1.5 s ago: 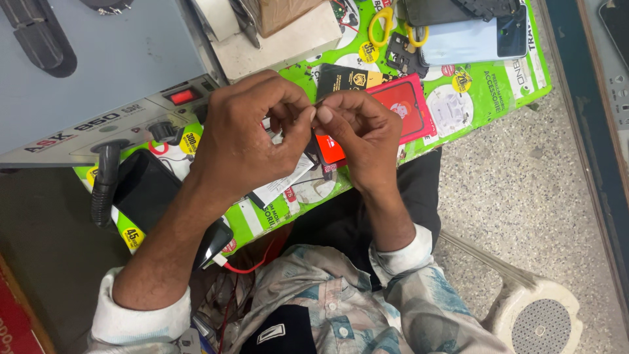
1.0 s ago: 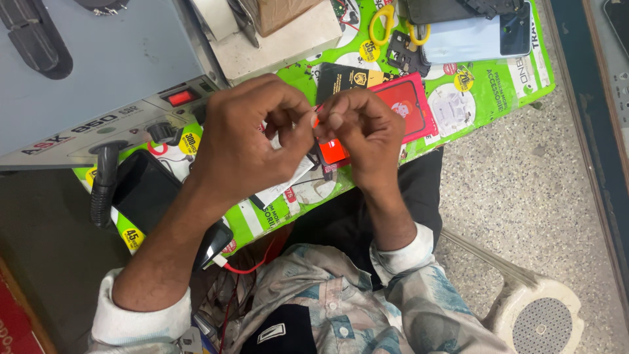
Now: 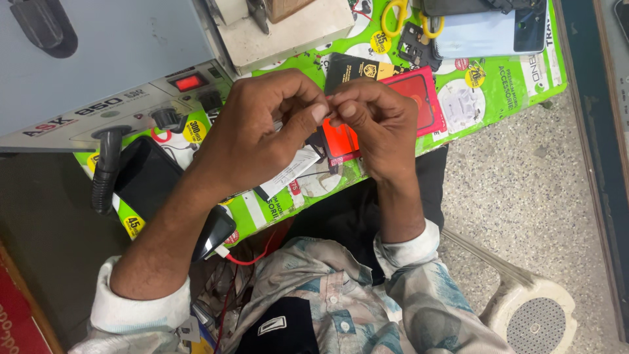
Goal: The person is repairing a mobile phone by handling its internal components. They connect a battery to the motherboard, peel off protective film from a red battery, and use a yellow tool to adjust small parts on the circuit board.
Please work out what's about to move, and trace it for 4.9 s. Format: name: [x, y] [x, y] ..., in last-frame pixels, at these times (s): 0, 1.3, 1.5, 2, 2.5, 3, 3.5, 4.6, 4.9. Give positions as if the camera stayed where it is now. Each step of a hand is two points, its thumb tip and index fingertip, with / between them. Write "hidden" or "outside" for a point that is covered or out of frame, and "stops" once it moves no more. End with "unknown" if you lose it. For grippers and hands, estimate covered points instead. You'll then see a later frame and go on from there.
left hand: [321, 113]/[316, 114] [321, 114]/[316, 108] [321, 114]/[316, 108] [319, 115]/[310, 107] [321, 113]/[314, 105] [316, 117]/[314, 106] [319, 104]/[314, 90] [304, 82]/[301, 73] [334, 111]/[329, 94]

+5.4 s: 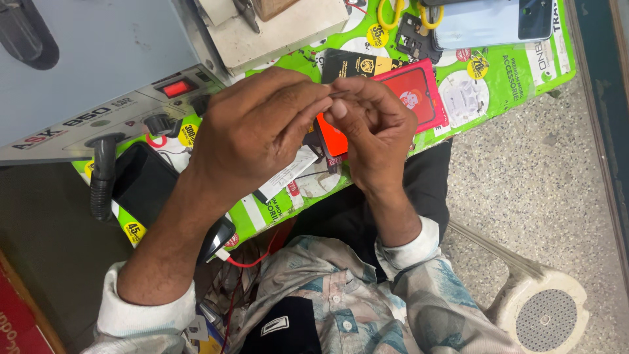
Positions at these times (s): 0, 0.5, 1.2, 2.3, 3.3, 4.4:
thin black strip: [332, 93] [332, 95] [332, 96] [328, 101] [328, 99] [321, 104]
left hand: [320, 105]/[318, 90] [312, 108]/[323, 94] [305, 114]/[325, 91] [309, 113]/[318, 104] [312, 103]/[312, 96] [296, 91]/[291, 89]

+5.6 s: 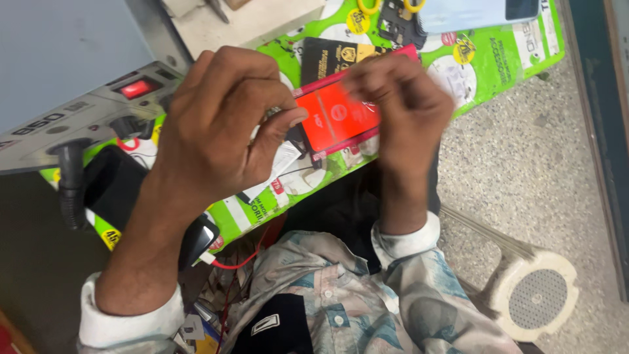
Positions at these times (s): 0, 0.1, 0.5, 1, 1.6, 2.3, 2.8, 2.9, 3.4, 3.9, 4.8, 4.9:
thin black strip: hidden hidden [480, 51] [466, 61] [438, 70] [441, 74] [350, 84] [327, 86] [302, 90] [301, 94] stops
left hand: [296, 112]/[279, 100] [297, 118]/[281, 107] [296, 121]/[284, 113] [298, 122]/[286, 112] [297, 126]/[287, 116] [297, 124]/[287, 115] [295, 120]/[287, 104] [295, 120]/[288, 95] [286, 106]/[277, 92] [279, 105]/[278, 90] [279, 107]/[276, 95] [279, 107]/[276, 96]
right hand: [376, 71]/[373, 68] [437, 44]/[437, 43] [490, 57]/[496, 50] [480, 64]/[483, 54] [455, 67]/[451, 60] [457, 62]/[455, 61] [405, 51]/[396, 56] [356, 75]/[350, 73] [323, 89]/[320, 81] [310, 96]/[314, 85] stops

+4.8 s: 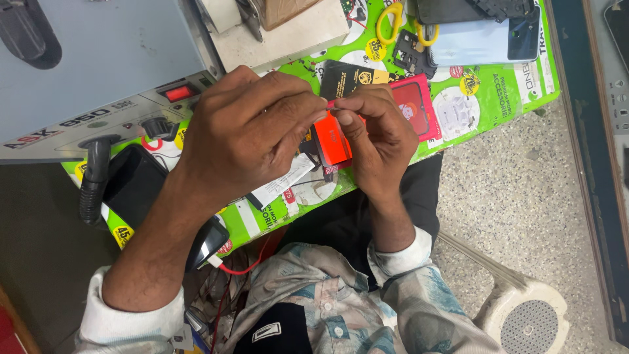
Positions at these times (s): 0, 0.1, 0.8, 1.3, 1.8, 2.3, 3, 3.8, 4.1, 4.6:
thin black strip: [331, 108] [331, 109] [331, 113] [331, 113] [333, 113] [334, 117] [334, 121] hidden hidden hidden
left hand: [312, 117]/[314, 106] [312, 118]/[314, 107] [314, 124]/[322, 109] [314, 124]/[322, 109] [306, 121]/[324, 106] [318, 128]/[327, 114] [317, 128]/[328, 117] [323, 123]/[319, 115] [317, 119]/[315, 113] [317, 117]/[311, 113]
right hand: [339, 114]/[343, 103] [339, 114]/[342, 103] [336, 121]/[339, 109] [335, 123]/[340, 109] [339, 121]/[342, 109] [338, 125]/[342, 114] [340, 127]/[342, 117] [472, 93]/[454, 84] [578, 89]/[559, 75] [412, 135]/[400, 137]

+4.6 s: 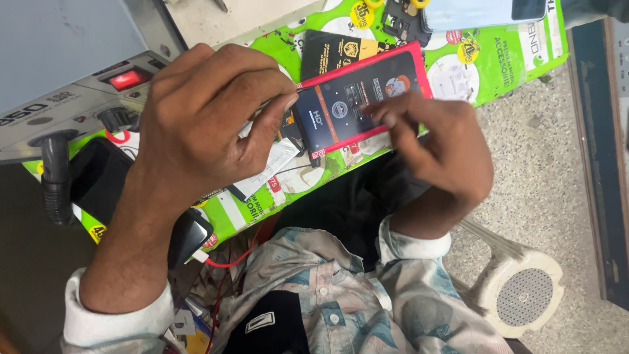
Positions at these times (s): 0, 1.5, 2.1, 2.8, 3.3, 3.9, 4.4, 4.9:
right hand: [400, 112]/[387, 115] [405, 161]/[395, 142] [320, 237]/[302, 209] [452, 347]/[454, 334] outside/[432, 338] outside/[434, 336] outside/[436, 338] outside/[443, 335]

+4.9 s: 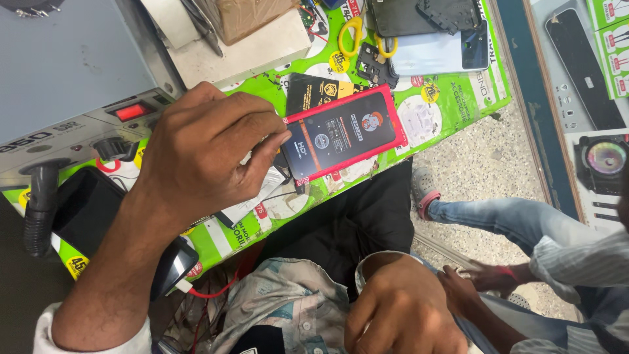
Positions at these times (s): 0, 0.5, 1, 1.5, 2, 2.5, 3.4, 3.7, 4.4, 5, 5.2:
right hand: outside/[430, 343] outside/[431, 341] outside/[432, 340] outside/[432, 340] outside/[430, 339] outside/[429, 337] outside/[421, 336] outside/[422, 337] [343, 193]/[344, 182] [389, 233]/[387, 225] [414, 253]/[411, 247]

